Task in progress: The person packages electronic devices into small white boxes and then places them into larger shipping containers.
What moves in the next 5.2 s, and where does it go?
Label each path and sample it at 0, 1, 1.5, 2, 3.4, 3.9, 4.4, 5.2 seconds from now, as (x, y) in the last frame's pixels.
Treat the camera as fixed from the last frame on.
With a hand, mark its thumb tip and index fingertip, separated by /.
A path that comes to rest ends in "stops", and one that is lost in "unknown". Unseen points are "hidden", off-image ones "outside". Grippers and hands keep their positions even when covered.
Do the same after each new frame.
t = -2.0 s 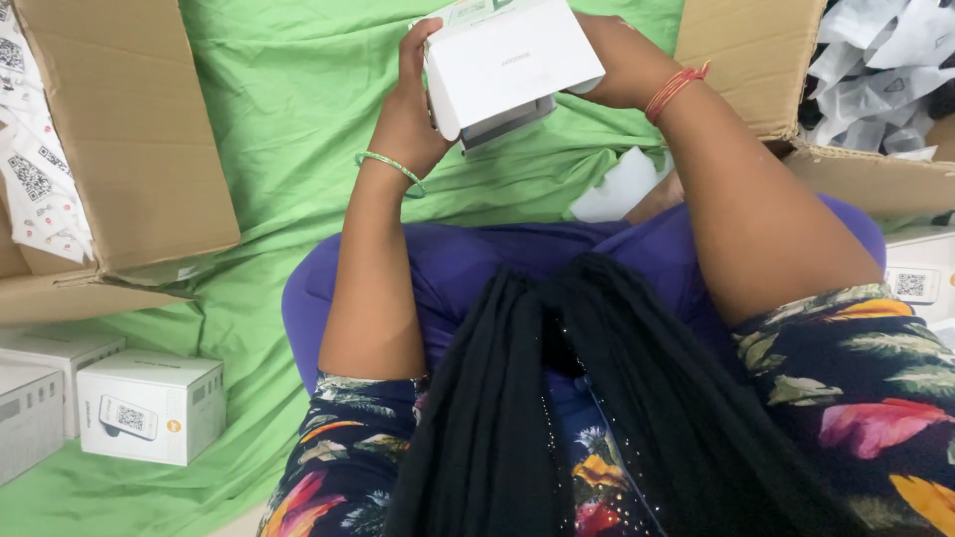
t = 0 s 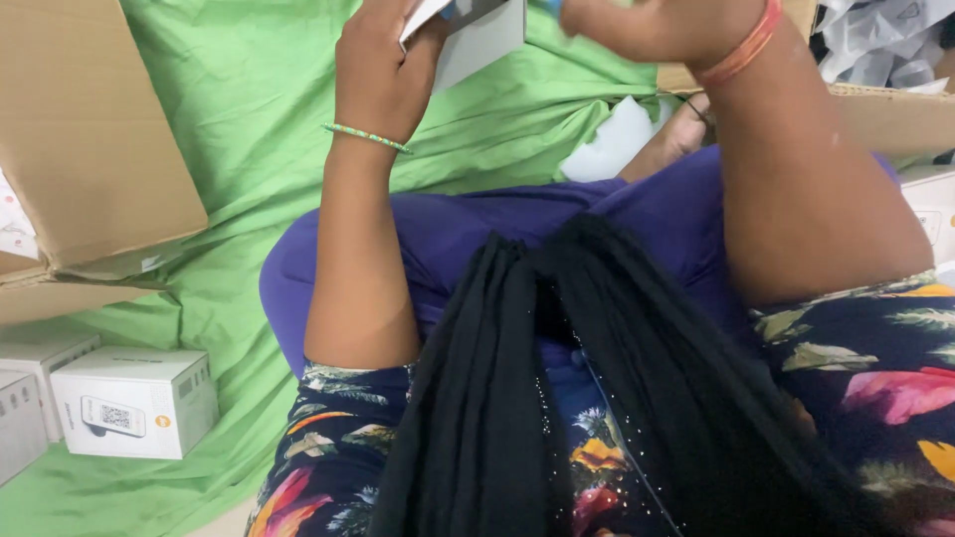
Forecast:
white Jio device box: (470, 33) (476, 48) (450, 46) (470, 41) (502, 47) (498, 57) (482, 63) (469, 42)
left hand: (439, 23)/outside (466, 70)/(479, 59) (454, 136)/(465, 87) (477, 116)/(425, 27) (434, 44)/(448, 19) (420, 30)/(412, 18) (446, 39)/outside (416, 39)/(405, 58)
right hand: (532, 67)/(534, 64) (447, 117)/(435, 77) (537, 90)/(513, 41) (526, 82)/(518, 2) (575, 51)/(553, 19) (535, 43)/(555, 1) (495, 54)/outside (519, 20)/(525, 9)

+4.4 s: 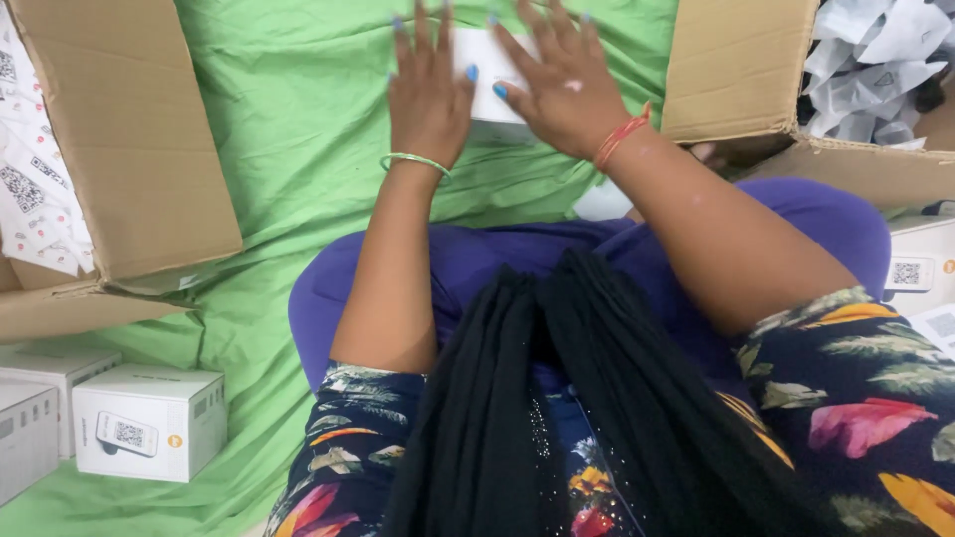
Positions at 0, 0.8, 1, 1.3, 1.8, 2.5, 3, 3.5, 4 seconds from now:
white Jio device box: (494, 82) (483, 59) (482, 62) (490, 73) (485, 86) outside outside outside outside
left hand: (460, 58)/(416, 1) (431, 56)/(420, 73) (443, 70)/(436, 80) (442, 75)/(429, 91) (437, 74)/(420, 90) (455, 48)/outside outside outside (451, 119)/(436, 65)
right hand: (507, 73)/(519, 1) (531, 41)/(536, 30) (510, 84)/(522, 57) (524, 62)/(543, 59) (517, 76)/(547, 77) outside outside outside (459, 150)/(430, 86)

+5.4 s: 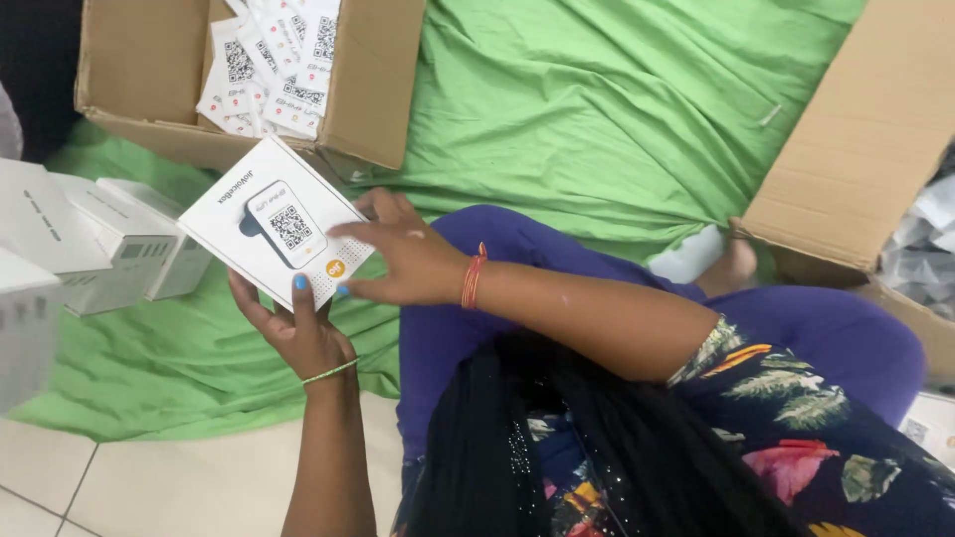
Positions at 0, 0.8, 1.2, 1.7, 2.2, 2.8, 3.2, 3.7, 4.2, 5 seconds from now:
white Jio device box: (278, 224) (806, 75) (706, 108) (691, 116) (728, 117) (714, 92) (715, 100) (707, 98) (721, 102) (728, 124)
left hand: (299, 281)/(231, 264) (717, 36)/outside (696, 142)/(694, 101) (699, 190)/(684, 111) (668, 182)/(680, 101) (683, 95)/(670, 102) (680, 79)/(667, 96) (683, 67)/(666, 96) (709, 61)/(691, 70) (694, 129)/(716, 87)
right hand: (352, 289)/(333, 221) (954, 113)/(903, 41) (759, 122)/(723, 125) (751, 127)/(727, 155) (763, 127)/(752, 148) (777, 140)/(768, 101) (733, 175)/(750, 111) (724, 173)/(717, 169) (733, 203)/(710, 153) (675, 151)/(686, 119)

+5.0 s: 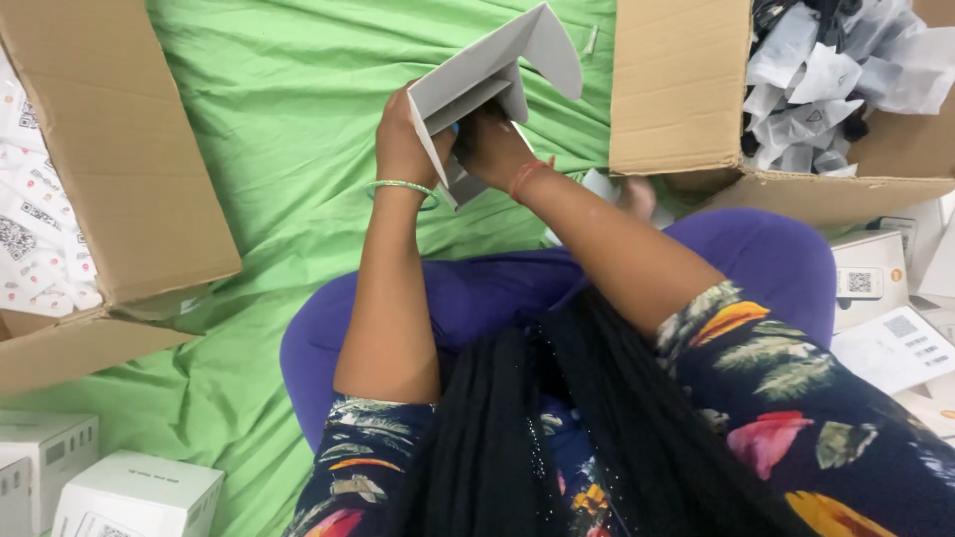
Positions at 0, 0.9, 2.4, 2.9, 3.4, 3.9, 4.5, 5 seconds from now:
white Jio device box: (480, 107) (480, 101) (520, 146) (453, 142) (452, 97) (465, 93) (459, 90) (492, 82)
left hand: (445, 127)/(440, 84) (454, 134)/(430, 85) (511, 113)/(480, 63) (452, 199)/(395, 137) (407, 111)/(384, 83) (412, 112)/(405, 89) (432, 118)/(394, 84) (427, 129)/(423, 126)
right hand: (454, 146)/(452, 111) (471, 171)/(464, 138) (611, 26)/outside (516, 190)/(484, 114) (520, 42)/(517, 89) (524, 50)/(514, 48) (517, 95)/(512, 36) (543, 81)/(535, 82)

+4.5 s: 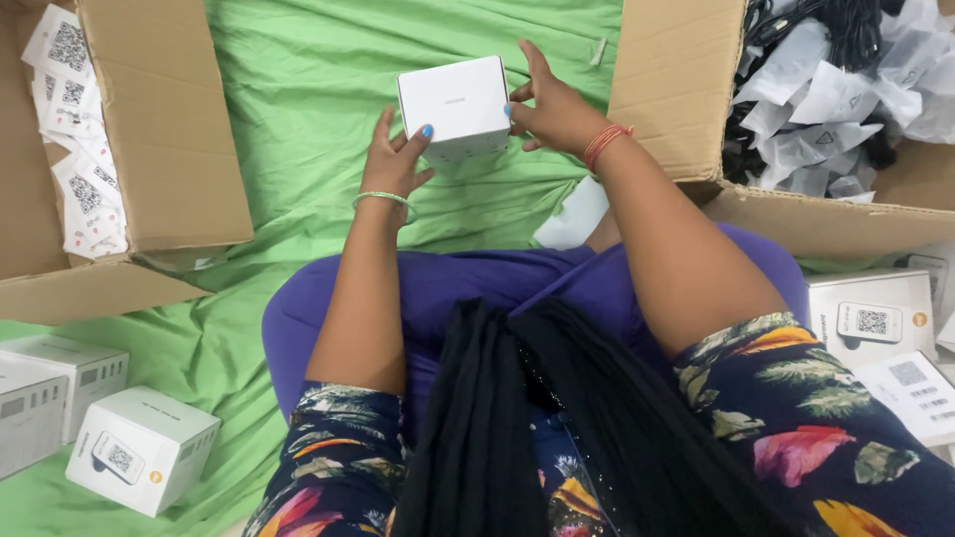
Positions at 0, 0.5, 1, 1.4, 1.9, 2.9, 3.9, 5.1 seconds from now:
white Jio device box: (455, 109) (493, 102) (474, 89) (777, 47) outside hidden hidden hidden
white Jio device box: (143, 450) (143, 450) (143, 450) (143, 450) (143, 450) (143, 450) (209, 304) (476, 118)
left hand: (430, 135)/(399, 105) (430, 146)/(429, 144) (456, 150)/(434, 137) (695, 123)/(673, 71) outside (184, 309)/(168, 283) (270, 371)/(131, 318) (482, 210)/(488, 125)
right hand: (507, 113)/(503, 58) (540, 100)/(536, 102) (507, 96)/(524, 70) (845, 83)/(886, 38) outside (191, 302)/(145, 283) (218, 301)/(195, 217) (514, 133)/(514, 152)

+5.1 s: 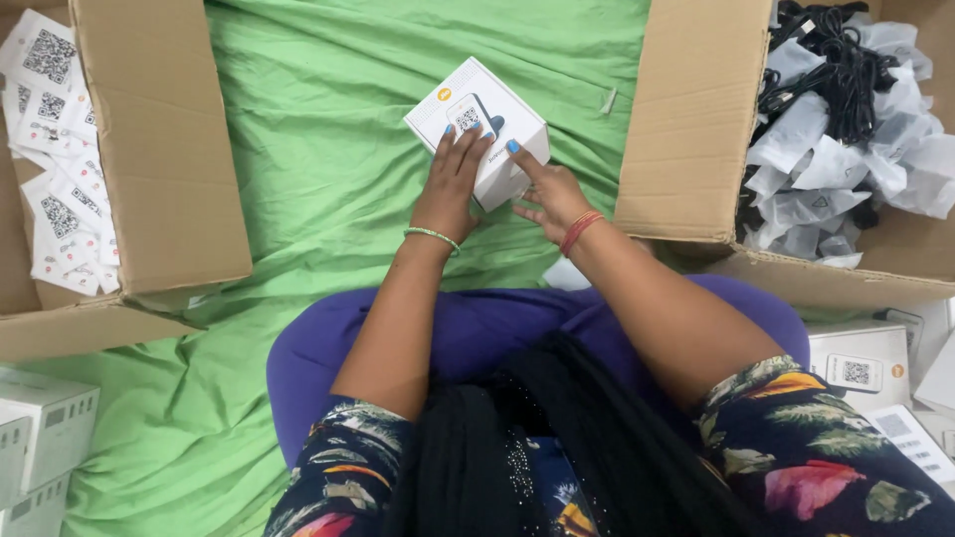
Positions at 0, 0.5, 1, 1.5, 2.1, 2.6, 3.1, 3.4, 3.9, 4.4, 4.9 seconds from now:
white Jio device box: (477, 131) (502, 155) (503, 151) (504, 147) (527, 158) (503, 143) (494, 143) (494, 146) (536, 161) (644, 157) (644, 157)
black cable with white wrapper: hidden hidden hidden hidden hidden hidden hidden hidden (655, 82) (734, 51) hidden
left hand: (476, 221)/(491, 141) (489, 225)/(494, 139) (490, 179)/(488, 148) (477, 148)/(475, 132) (494, 161)/(483, 116) (487, 159)/(480, 128) (497, 164)/(478, 125) (493, 151)/(493, 120) (472, 218)/(510, 142) (731, 84)/(718, 32) (734, 100)/(755, 52)
right hand: (515, 151)/(511, 167) (530, 152)/(532, 156) (536, 160)/(513, 153) (519, 200)/(499, 184) (530, 184)/(508, 138) (483, 171)/(487, 139) (477, 169)/(483, 140) (504, 192)/(504, 148) (645, 123)/(658, 53) (721, 72)/(709, 64) (823, 59)/(833, 43)

